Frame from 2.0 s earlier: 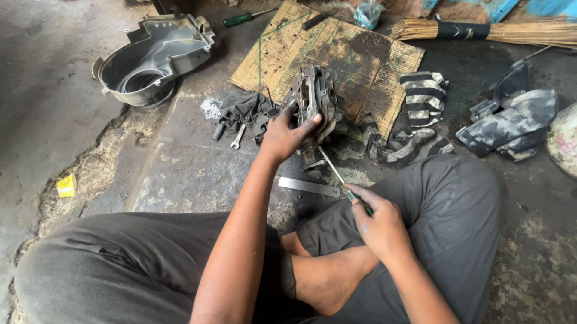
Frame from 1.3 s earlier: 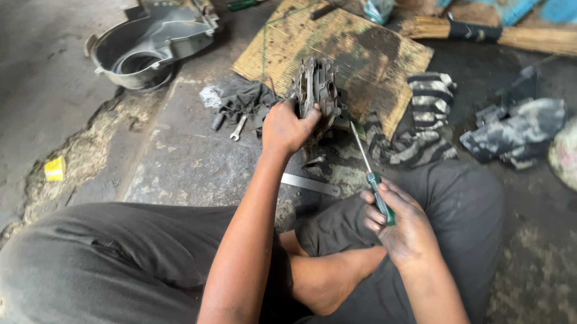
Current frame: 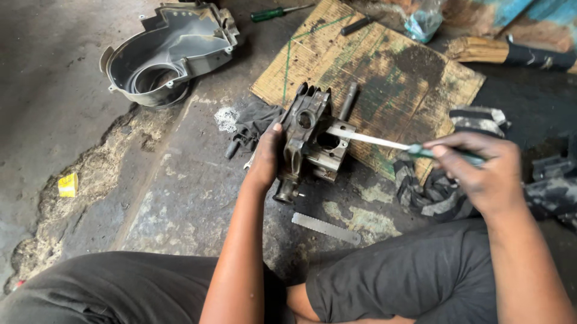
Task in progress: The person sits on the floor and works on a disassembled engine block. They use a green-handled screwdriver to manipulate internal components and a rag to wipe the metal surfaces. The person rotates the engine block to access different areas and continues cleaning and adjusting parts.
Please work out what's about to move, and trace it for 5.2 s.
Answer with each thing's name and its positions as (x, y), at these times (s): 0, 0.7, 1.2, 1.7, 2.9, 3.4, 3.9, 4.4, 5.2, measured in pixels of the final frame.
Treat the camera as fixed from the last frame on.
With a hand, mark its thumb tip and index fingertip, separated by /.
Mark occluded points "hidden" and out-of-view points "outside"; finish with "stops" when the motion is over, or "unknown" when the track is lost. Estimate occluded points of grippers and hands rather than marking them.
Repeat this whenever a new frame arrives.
metal engine block: (309, 137) (308, 137) (304, 134) (291, 134) (320, 135) (327, 136) (334, 142) (317, 137) (317, 142)
green-handled screwdriver: (406, 148) (376, 149) (437, 130) (351, 90) stops
crumpled dirty striped rag: (431, 191) (431, 191) (431, 191) (423, 195) (376, 149) (352, 146) (357, 147) (375, 147) (369, 146)
left hand: (274, 123)/(292, 120) (267, 124)/(290, 119) (260, 122)/(279, 114) (234, 125)/(251, 113) (288, 129)/(292, 122) (303, 137)/(306, 120) (312, 145)/(312, 122) (286, 129)/(291, 121) (279, 128)/(290, 126)
right hand: (431, 151)/(425, 144) (382, 165)/(380, 160) (451, 143)/(449, 136) (406, 171)/(429, 173) (333, 149)/(334, 135) (346, 140)/(374, 84) (327, 169)/(369, 114) (327, 152)/(332, 136) (345, 165)/(340, 162)

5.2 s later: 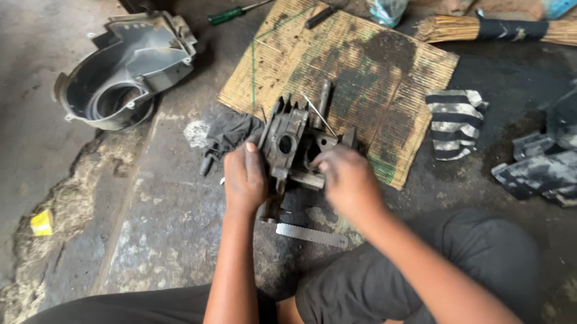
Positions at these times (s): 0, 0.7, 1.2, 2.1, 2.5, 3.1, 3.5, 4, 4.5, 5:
metal engine block: (293, 148) (281, 143) (276, 142) (297, 154) (304, 157) (297, 152) (299, 152) (300, 153) (301, 152) (306, 156)
crumpled dirty striped rag: (347, 144) (352, 152) (355, 154) (331, 139) (350, 157) (366, 140) (358, 155) (359, 154) (361, 155) (371, 153)
left hand: (251, 140)/(264, 135) (226, 130)/(242, 148) (218, 135)/(240, 129) (263, 144)/(271, 139) (264, 141)/(273, 135) (246, 133)/(264, 134) (263, 141)/(274, 140) (266, 141)/(275, 138) (259, 136)/(279, 143) (261, 136)/(278, 140)
right hand: (327, 166)/(321, 164) (380, 128)/(375, 124) (379, 131)/(371, 129) (320, 145)/(324, 134) (342, 140)/(353, 133) (352, 137)/(355, 139) (300, 181)/(305, 168) (303, 182)/(306, 173) (314, 197)/(309, 182) (350, 196)/(324, 179)

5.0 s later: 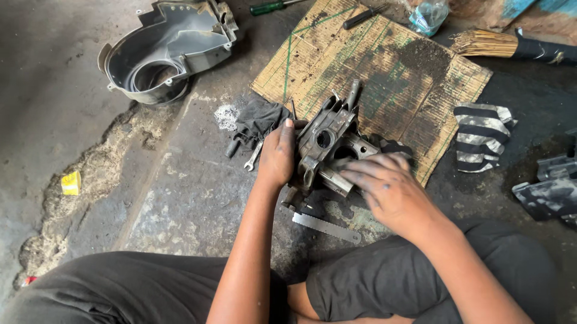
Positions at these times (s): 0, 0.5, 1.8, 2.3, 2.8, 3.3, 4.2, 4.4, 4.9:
metal engine block: (329, 148) (327, 150) (331, 154) (331, 152) (328, 151) (325, 147) (320, 154) (323, 157) (313, 149)
crumpled dirty striped rag: (395, 153) (359, 144) outside (284, 162) (280, 156) (264, 142) hidden hidden hidden
left hand: (288, 122)/(302, 129) (295, 123)/(300, 127) (286, 64)/(273, 48) (300, 133)/(302, 129) (319, 135)/(323, 141) (291, 114)/(285, 123) (306, 133)/(313, 127) (306, 142)/(322, 135) (309, 129)/(306, 110)
right hand: (368, 193)/(345, 173) (356, 152)/(357, 153) (559, 121)/(550, 121) (467, 121)/(458, 120) (446, 123)/(435, 121) (466, 112)/(454, 113) (460, 111)/(451, 112) stops

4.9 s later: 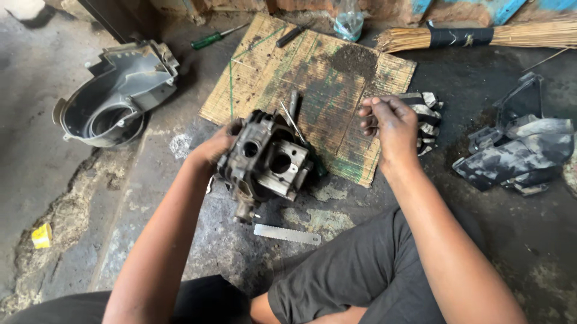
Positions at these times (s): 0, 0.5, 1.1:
metal engine block: (266, 160) (278, 167) (255, 151)
left hand: (251, 142)/(252, 125) (274, 146)/(272, 127) (237, 132)/(241, 127)
right hand: (374, 101)/(365, 105) (352, 117)/(346, 121) (354, 121)/(354, 117)

